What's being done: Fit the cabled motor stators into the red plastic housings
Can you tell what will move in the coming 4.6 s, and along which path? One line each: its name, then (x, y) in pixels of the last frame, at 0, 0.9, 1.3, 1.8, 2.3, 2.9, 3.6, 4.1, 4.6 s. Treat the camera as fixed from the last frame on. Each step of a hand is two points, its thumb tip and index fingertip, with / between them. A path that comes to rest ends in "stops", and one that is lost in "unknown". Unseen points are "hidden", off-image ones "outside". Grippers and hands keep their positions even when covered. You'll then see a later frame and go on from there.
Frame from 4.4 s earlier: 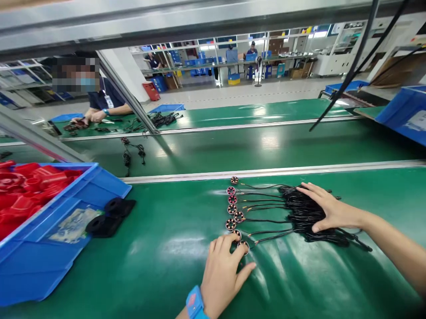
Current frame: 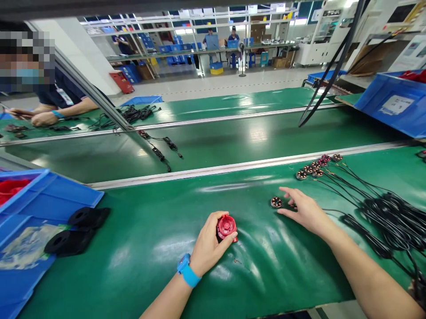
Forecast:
red plastic housing: (226, 228) (238, 228) (241, 227) (243, 230) (250, 235) (250, 233) (251, 234) stops
motor stator with black cable: (276, 203) (240, 226) (244, 228) (246, 232) (251, 237) (254, 235) (252, 236) stops
left hand: (232, 231)/(228, 216) (252, 239)/(240, 218) (254, 238)/(244, 222) (254, 241)/(247, 227) (258, 249)/(255, 236) (258, 243)/(254, 235) (258, 246)/(255, 235) (256, 248)/(254, 233) (256, 248)/(255, 238)
right hand: (278, 209)/(277, 191) (254, 232)/(246, 227) (258, 234)/(261, 225) (263, 231)/(261, 228) (257, 222)/(254, 220) (255, 224)/(252, 226) (253, 223)/(251, 226) (252, 224)/(249, 224) (254, 227)/(250, 227)

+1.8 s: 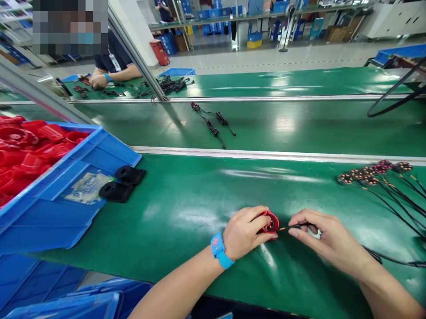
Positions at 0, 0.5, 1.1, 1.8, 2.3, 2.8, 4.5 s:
red plastic housing: (269, 223) (276, 231) (277, 228) (276, 230) (275, 229) (273, 231) outside
motor stator with black cable: (270, 225) (276, 233) (279, 232) (277, 232) (274, 231) (273, 232) outside
left hand: (279, 237)/(272, 221) (281, 246)/(279, 232) (281, 240)/(278, 230) (281, 243)/(279, 231) (279, 245)/(279, 229) (279, 245)/(279, 234) (280, 250)/(286, 230)
right hand: (291, 231)/(288, 227) (286, 219)/(283, 216) (284, 221)/(279, 222) (282, 220)/(278, 221) (280, 220)/(275, 219) (282, 224)/(276, 222) outside

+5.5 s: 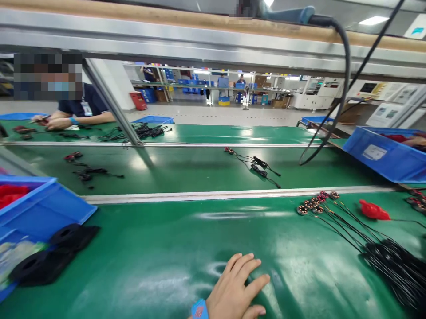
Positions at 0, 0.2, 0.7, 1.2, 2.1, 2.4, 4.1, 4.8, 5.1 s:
pair of cabled motor stators: (255, 165) (255, 165) (255, 162) (254, 163) (268, 202) (263, 204) hidden (243, 207) (243, 207)

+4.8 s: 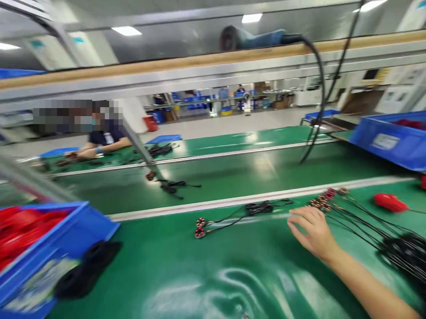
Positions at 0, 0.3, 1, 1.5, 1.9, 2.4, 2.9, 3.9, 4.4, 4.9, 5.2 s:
red plastic housing: hidden hidden (248, 274) (252, 280) (250, 280) (252, 282) (253, 283) (261, 286) (259, 284) (262, 283) (263, 286)
motor stator with black cable: hidden (311, 210) (282, 237) (275, 248) (275, 247) (260, 282) (257, 280) (264, 286) (265, 285) (266, 285) (266, 289)
right hand: (292, 220)/(290, 221) (313, 213)/(315, 212) (282, 240)/(279, 228) (274, 255)/(268, 243) (278, 256)/(272, 238) (270, 289)/(261, 268) (271, 292)/(261, 287) (271, 272)/(267, 271) (269, 272)/(266, 275) (266, 273)/(262, 273) (265, 274)/(263, 277)

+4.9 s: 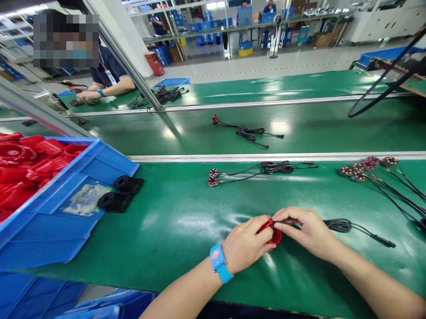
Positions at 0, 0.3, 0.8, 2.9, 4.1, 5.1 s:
red plastic housing: (272, 232) (272, 235) (272, 235) outside outside outside
motor stator with black cable: (274, 233) (273, 236) (273, 236) outside hidden hidden
pair of cabled motor stators: (246, 131) (246, 131) (246, 131) (246, 131) (294, 121) (295, 162)
left hand: (275, 245)/(271, 235) (273, 246)/(271, 236) (274, 246)/(272, 236) (274, 251)/(275, 226) (275, 233)/(282, 226) (282, 259)/(285, 236)
right hand: (276, 224)/(272, 223) (276, 225)/(273, 227) (276, 227)/(273, 229) outside (304, 137)/(309, 133) (301, 160)/(304, 151)

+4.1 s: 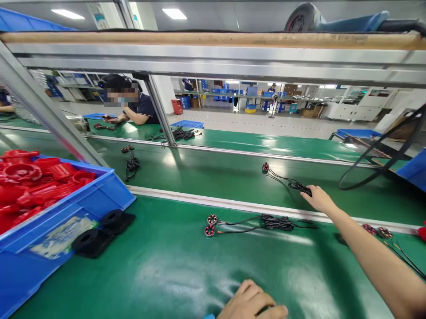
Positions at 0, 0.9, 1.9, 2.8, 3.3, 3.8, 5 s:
pair of cabled motor stators: (295, 185) (300, 227) (273, 218) (283, 224) stops
red plastic housing: hidden hidden hidden hidden hidden (114, 221) (262, 305)
left hand: outside/(288, 309) outside outside/(278, 317) (213, 252)/(210, 237) outside (91, 224)/(107, 212) outside/(263, 293)
right hand: (302, 193)/(306, 189) (301, 218)/(303, 207) (233, 210)/(230, 202) unknown

